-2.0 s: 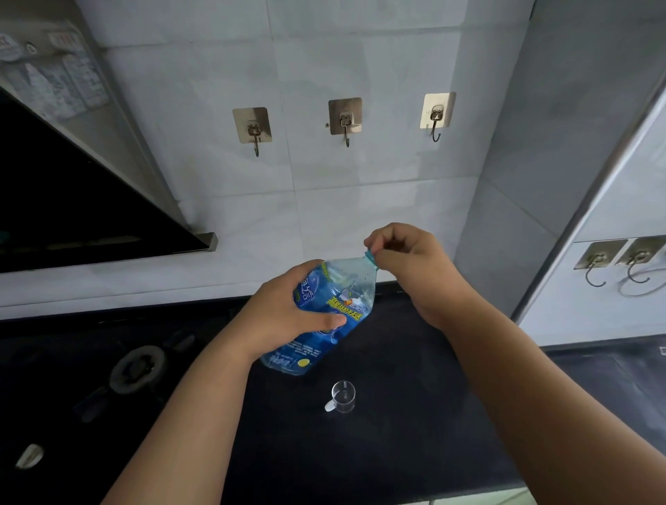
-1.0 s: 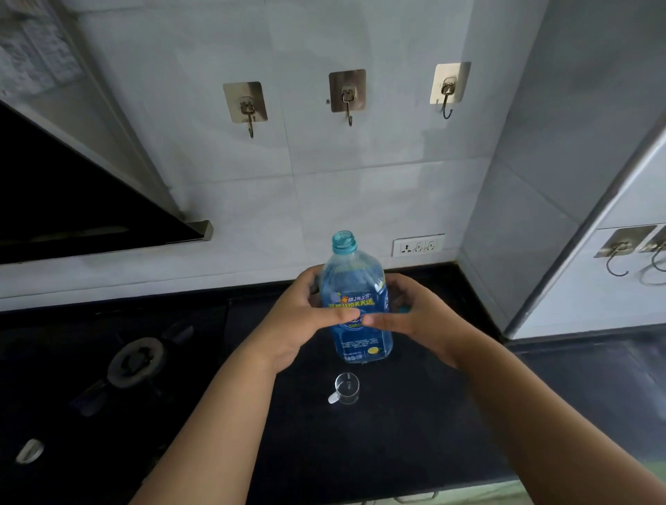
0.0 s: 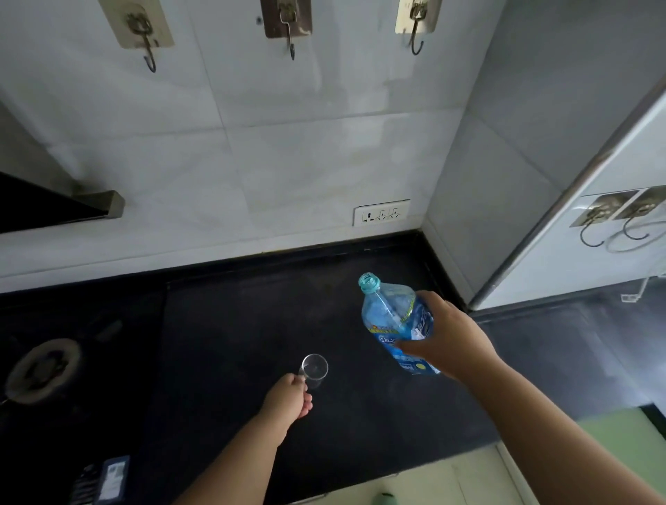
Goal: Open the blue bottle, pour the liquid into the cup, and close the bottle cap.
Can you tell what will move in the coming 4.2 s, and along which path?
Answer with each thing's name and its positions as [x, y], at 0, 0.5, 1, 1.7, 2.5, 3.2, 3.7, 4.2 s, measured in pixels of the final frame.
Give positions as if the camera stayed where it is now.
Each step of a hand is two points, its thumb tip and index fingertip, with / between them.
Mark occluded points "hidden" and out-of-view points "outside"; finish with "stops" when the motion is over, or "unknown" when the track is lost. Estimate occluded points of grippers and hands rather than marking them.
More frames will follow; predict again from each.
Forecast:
blue plastic bottle: [402, 328] [399, 186] [390, 51] [384, 54] [375, 210] [351, 355] [346, 360] [345, 362]
small transparent cup with handle: [313, 371] [317, 248] [295, 226] [297, 230] [300, 268] [304, 349] [301, 361] [300, 363]
left hand: [299, 380]/[307, 392] [291, 247]/[293, 283] [264, 221]/[263, 265] [263, 223]/[261, 269] [273, 276]/[280, 303] [292, 362]/[301, 376] [290, 376]/[300, 387] [310, 375]/[302, 332]
right hand: [396, 344]/[412, 295] [421, 210]/[390, 136] [418, 108]/[347, 41] [413, 111]/[334, 60] [392, 239]/[385, 166] [353, 382]/[367, 335] [344, 391]/[360, 342] [392, 371]/[384, 337]

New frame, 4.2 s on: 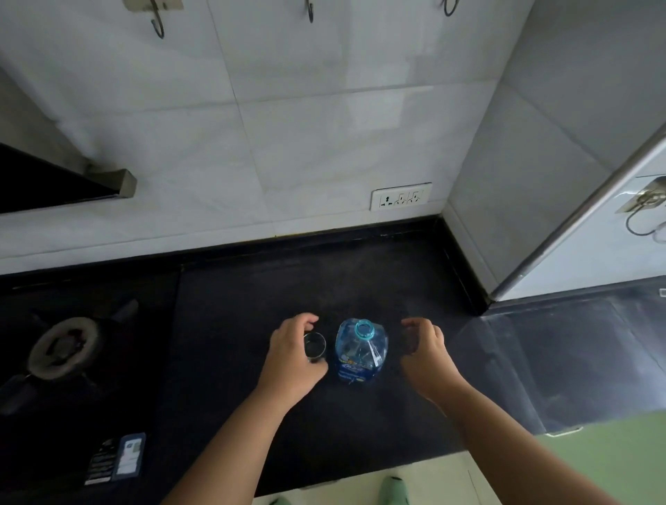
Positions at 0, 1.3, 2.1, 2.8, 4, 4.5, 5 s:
blue plastic bottle: [360, 351] [312, 304] [280, 295] [276, 311] [280, 325] [278, 321] [229, 290]
light blue bottle cap: hidden [350, 277] [353, 263] [360, 285] hidden hidden [202, 176]
left hand: [324, 362]/[316, 318] [339, 342]/[330, 262] [319, 322]/[315, 225] [330, 345]/[334, 252] [350, 349]/[346, 258] [346, 344]/[341, 256] [244, 310]/[179, 204]
right hand: [409, 362]/[402, 326] [377, 277]/[324, 241] [366, 283]/[341, 271] [345, 248]/[392, 286] [371, 232]/[390, 284] [382, 238]/[403, 299] [277, 356]/[276, 297]

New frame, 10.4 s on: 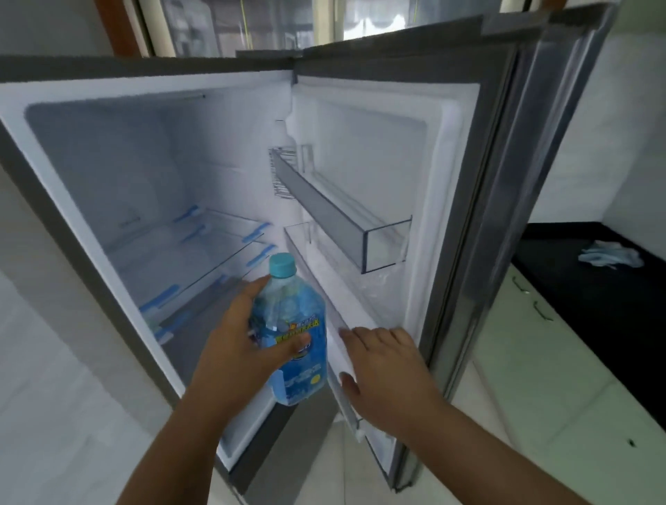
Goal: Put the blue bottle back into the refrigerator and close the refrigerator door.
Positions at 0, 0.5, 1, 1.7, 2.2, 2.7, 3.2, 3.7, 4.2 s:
blue plastic bottle: [290, 335] [427, 294] [436, 285] [296, 321] [247, 336] [209, 350] [195, 335] stops
light blue bottle cap: [282, 264] [409, 231] [410, 229] [333, 294] [278, 304] [237, 321] [220, 308] stops
gray refrigerator door: [390, 239] [394, 216] [337, 283] stops
left hand: [305, 343]/[281, 289] [453, 297]/[435, 246] [462, 286]/[440, 238] [336, 313]/[308, 279] [238, 342]/[222, 332] [208, 366]/[195, 356] [199, 356]/[179, 344] [205, 343]/[191, 338] [291, 309]/[289, 296]
right hand: [346, 387]/[349, 340] [464, 315]/[456, 275] [461, 292]/[455, 255] [326, 291]/[322, 288] [272, 304]/[269, 309] [236, 339]/[231, 329] [224, 335]/[212, 317] [220, 334]/[196, 313] [301, 303]/[298, 294]

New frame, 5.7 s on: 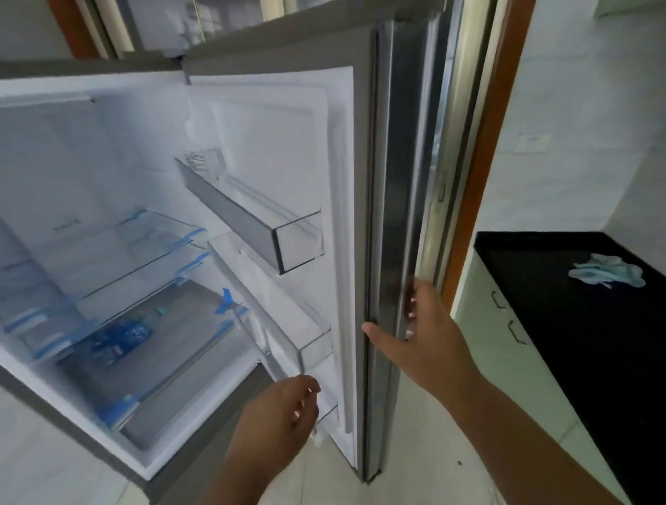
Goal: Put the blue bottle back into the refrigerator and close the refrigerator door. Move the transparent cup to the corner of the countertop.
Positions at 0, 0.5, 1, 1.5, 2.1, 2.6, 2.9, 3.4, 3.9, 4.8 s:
gray refrigerator door: [302, 234] [209, 268] [169, 248] [170, 232] [239, 321] stops
left hand: [312, 397]/[318, 391] [259, 452]/[182, 416] [45, 429]/[21, 424] outside [28, 403]/[15, 381] [266, 417]/[287, 400] outside unknown
right hand: [363, 327]/[393, 285] [208, 393]/[226, 339] [51, 375]/outside [2, 358]/outside [34, 359]/[36, 319] [323, 467]/[345, 442] outside unknown

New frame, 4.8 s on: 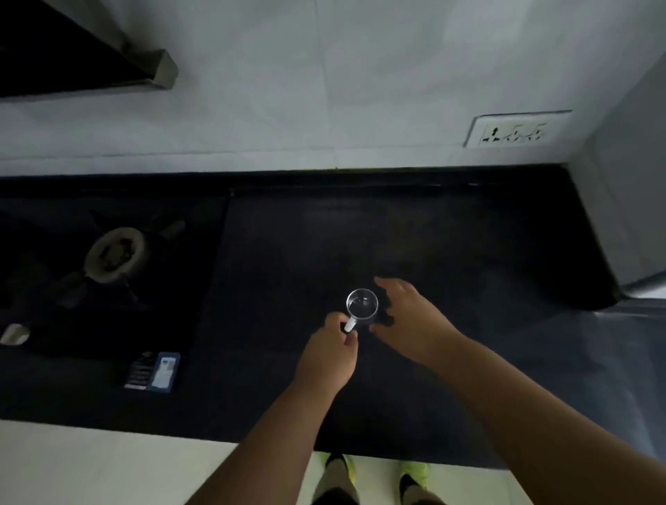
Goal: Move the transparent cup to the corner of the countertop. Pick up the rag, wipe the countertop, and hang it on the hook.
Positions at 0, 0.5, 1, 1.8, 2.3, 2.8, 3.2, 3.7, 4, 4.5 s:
small transparent cup with handle: [362, 306] [322, 254] [251, 206] [239, 191] [239, 191] [239, 191] [239, 191] hidden hidden hidden
left hand: [353, 329]/[351, 320] [308, 269]/[318, 273] [240, 221]/[248, 225] [241, 213]/[229, 201] [235, 264]/[239, 252] outside unknown
right hand: [372, 327]/[378, 276] [323, 264]/[323, 244] [250, 216]/[254, 188] [268, 204]/[268, 190] [287, 245]/[286, 222] outside unknown

